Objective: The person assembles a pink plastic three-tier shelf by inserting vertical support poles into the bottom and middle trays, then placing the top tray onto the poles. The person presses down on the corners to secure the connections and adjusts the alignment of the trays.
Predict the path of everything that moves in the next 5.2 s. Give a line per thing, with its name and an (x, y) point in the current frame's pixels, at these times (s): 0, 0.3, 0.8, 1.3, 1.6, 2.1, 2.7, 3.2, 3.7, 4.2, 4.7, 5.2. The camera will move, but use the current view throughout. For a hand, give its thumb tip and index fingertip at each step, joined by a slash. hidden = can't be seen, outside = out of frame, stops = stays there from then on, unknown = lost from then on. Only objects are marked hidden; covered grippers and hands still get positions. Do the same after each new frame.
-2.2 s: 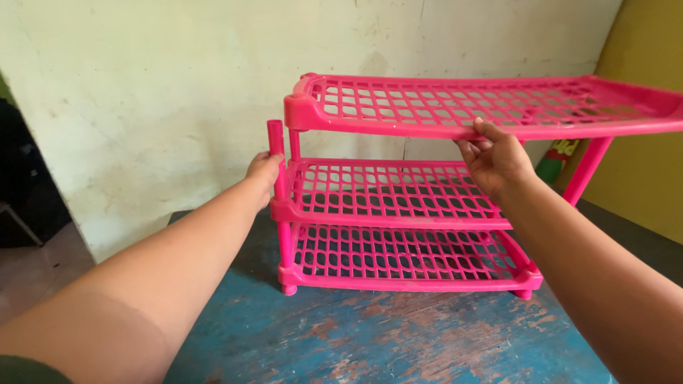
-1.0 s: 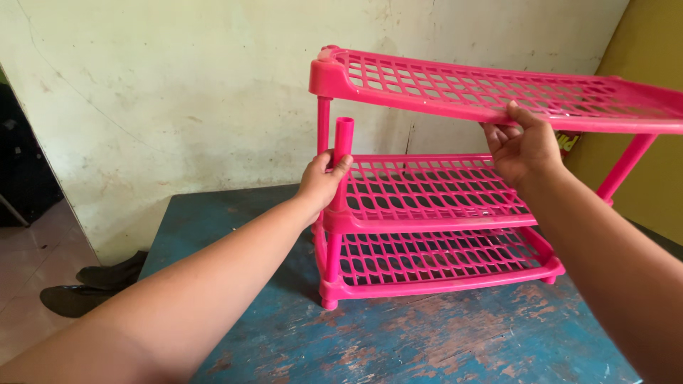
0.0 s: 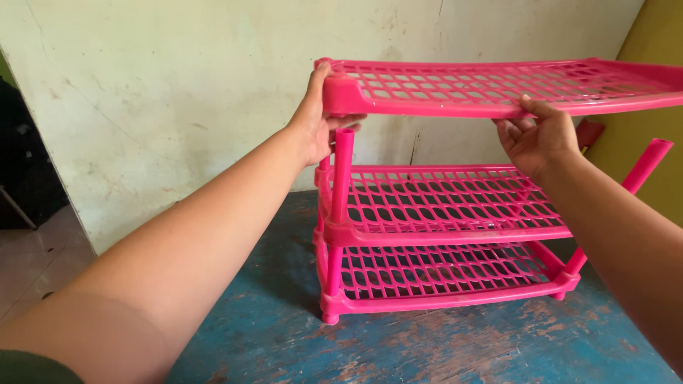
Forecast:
pink plastic lattice tray: (496, 85) (488, 98) (475, 105) (480, 104) (481, 93) (492, 101) (491, 104) (491, 111) (491, 118) (487, 114) (485, 116) (481, 122)
left hand: (325, 67)/(349, 91) (335, 69)/(350, 83) (324, 84)/(338, 96) (321, 80)/(336, 92) (321, 81)/(335, 90) (327, 100)/(360, 109) (341, 131)/(363, 142) (340, 136)/(359, 148) (330, 131)/(356, 140) (354, 107)/(364, 139) (353, 110)/(363, 139) (349, 116)/(360, 139)
right hand: (526, 98)/(522, 104) (522, 106)/(518, 113) (499, 107)/(496, 114) (463, 109)/(456, 120) (446, 102)/(440, 110) (461, 99)/(456, 103) (459, 115)/(454, 117) (457, 123)/(455, 124) (455, 131)/(454, 131) (454, 131)/(451, 132) (456, 136)/(451, 136) (450, 143)/(445, 143)

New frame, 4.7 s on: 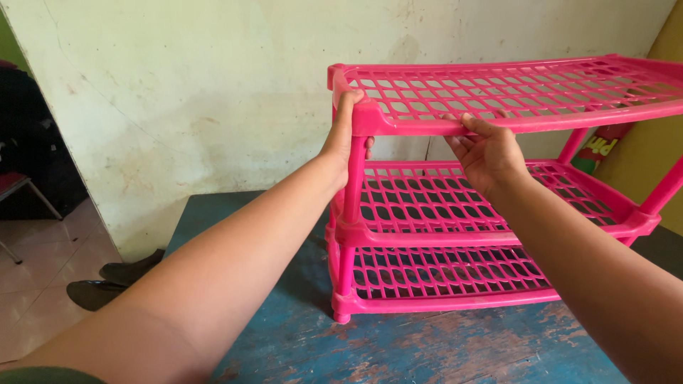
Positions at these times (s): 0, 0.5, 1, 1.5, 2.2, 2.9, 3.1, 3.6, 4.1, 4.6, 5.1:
pink plastic lattice tray: (504, 93) (499, 100) (506, 108) (515, 103) (523, 109) (504, 104) (506, 108) (494, 112) (495, 114) (491, 113) (487, 116)
left hand: (359, 89)/(370, 121) (356, 97)/(368, 121) (358, 90)/(374, 108) (355, 92)/(389, 118) (357, 101)/(381, 132) (341, 100)/(375, 140) (345, 103)/(375, 140) (354, 107)/(378, 136) (367, 111)/(389, 123) (359, 113)/(381, 129) (363, 103)/(379, 127)
right hand: (470, 116)/(465, 116) (464, 123)/(458, 123) (473, 129)/(464, 133) (394, 47)/(433, 69) outside/(423, 9) (341, 50)/(372, 65) (347, 58)/(379, 75) (376, 145)/(393, 190) (386, 104)/(368, 120) (378, 111)/(368, 119) (376, 114)/(347, 129)

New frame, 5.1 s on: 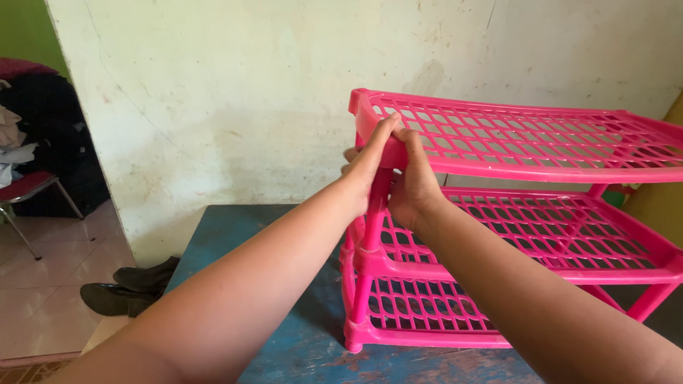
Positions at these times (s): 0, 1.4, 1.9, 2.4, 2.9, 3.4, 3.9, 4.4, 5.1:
pink plastic lattice tray: (518, 137) (510, 135) (517, 131) (511, 136) (530, 136) (555, 130) (600, 132) (649, 134) (644, 139)
pink two-tier rack with poles: (495, 236) (490, 232) (494, 234) (489, 236) (495, 236) (524, 234) (558, 239) (580, 251) (569, 263)
left hand: (390, 116)/(402, 142) (398, 117)/(399, 139) (398, 118)/(398, 141) (395, 121)/(401, 138) (410, 170)/(414, 181) (465, 175)/(450, 193) (545, 216)/(537, 212) (465, 130)/(469, 144) (478, 115)/(506, 149)
right hand: (402, 127)/(371, 141) (405, 122)/(368, 139) (407, 121)/(377, 132) (402, 127)/(371, 136) (431, 162)/(407, 178) (421, 252)/(419, 230) (492, 256)/(521, 223) (602, 263)/(667, 265) (570, 264)/(578, 256)

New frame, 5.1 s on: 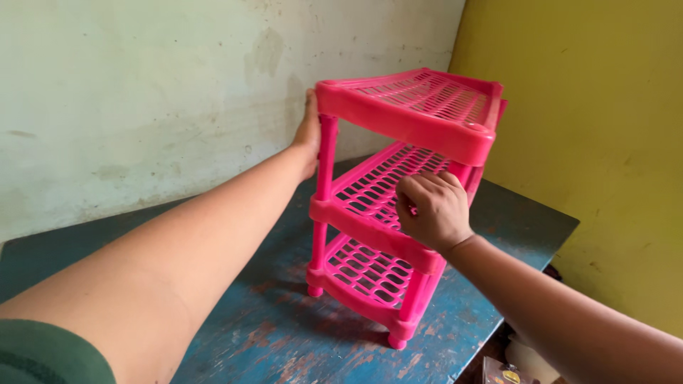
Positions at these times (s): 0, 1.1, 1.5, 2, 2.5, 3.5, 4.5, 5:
pink plastic lattice tray: (422, 101) (445, 105) (444, 108) (444, 107) (440, 103) (446, 105) (454, 107) (448, 106)
pink two-tier rack with poles: (397, 203) (410, 214) stops
left hand: (308, 90)/(337, 120) (355, 128)/(355, 115) (364, 133)/(358, 120) (359, 136)/(333, 102) (355, 133)/(337, 97) (337, 79)/(360, 112) (346, 85)/(358, 126) (342, 84)/(352, 123)
right hand: (399, 203)/(403, 196) (401, 103)/(394, 112) (404, 102)/(397, 112) (402, 107)/(399, 115) (409, 99)/(430, 110) (410, 103)/(430, 113) (409, 104)/(431, 112) (406, 105)/(424, 114)

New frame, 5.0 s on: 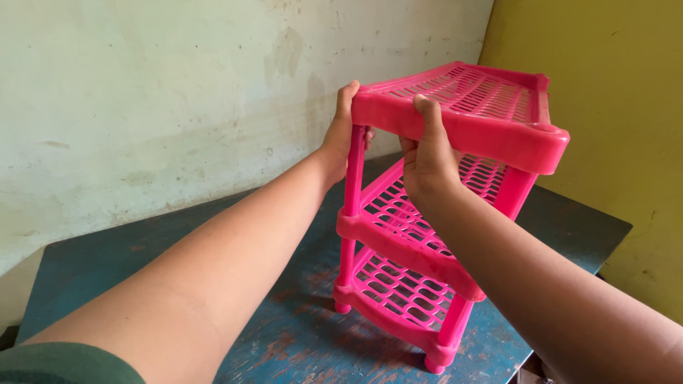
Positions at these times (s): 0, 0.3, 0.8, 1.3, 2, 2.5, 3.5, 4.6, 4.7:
pink plastic lattice tray: (466, 99) (467, 101) (463, 97) (462, 98) (456, 101) (457, 107) (455, 113) (439, 102) (439, 102)
pink two-tier rack with poles: (425, 215) (424, 216) (421, 211) (422, 211) (417, 215) (417, 221) (414, 229) (415, 211) (415, 211)
left hand: (354, 80)/(366, 120) (361, 83)/(371, 115) (357, 89)/(364, 116) (358, 85)/(369, 118) (348, 94)/(379, 122) (340, 102)/(363, 118) (335, 108)/(364, 124) (427, 147)/(423, 163) (436, 144)/(423, 164)
right hand: (422, 100)/(440, 108) (417, 104)/(419, 107) (448, 153)/(443, 159) (426, 152)/(423, 150) (369, 91)/(344, 108) (359, 105)/(353, 113) (351, 114)/(339, 115) (493, 135)/(501, 115) (513, 133)/(548, 116)

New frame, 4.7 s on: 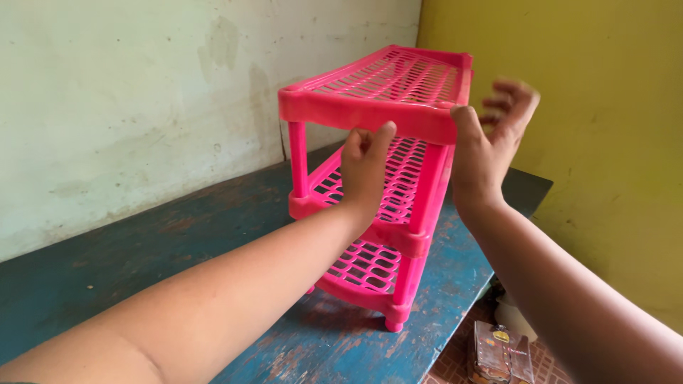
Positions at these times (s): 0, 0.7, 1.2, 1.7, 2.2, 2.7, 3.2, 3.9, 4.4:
pink plastic lattice tray: (386, 81) (383, 87) (381, 86) (328, 86) (334, 88) (334, 90) (336, 92) (351, 99) (346, 101)
pink two-tier rack with poles: (376, 194) (371, 200) (368, 198) (331, 187) (336, 187) (336, 188) (338, 194) (349, 203) (346, 207)
left hand: (389, 124)/(379, 146) (420, 117)/(439, 135) (408, 121)/(419, 134) (295, 122)/(301, 129) (276, 94)/(306, 113) (282, 97)/(306, 113) (272, 106)/(301, 124) (182, 90)/(217, 117) (179, 86)/(210, 114)
right hand: (459, 106)/(489, 87) (443, 115)/(423, 121) (433, 113)/(415, 117) (315, 102)/(275, 131) (294, 104)/(280, 115) (296, 106)/(281, 117) (296, 107)/(277, 121) (316, 125)/(297, 179) (314, 130)/(295, 179)

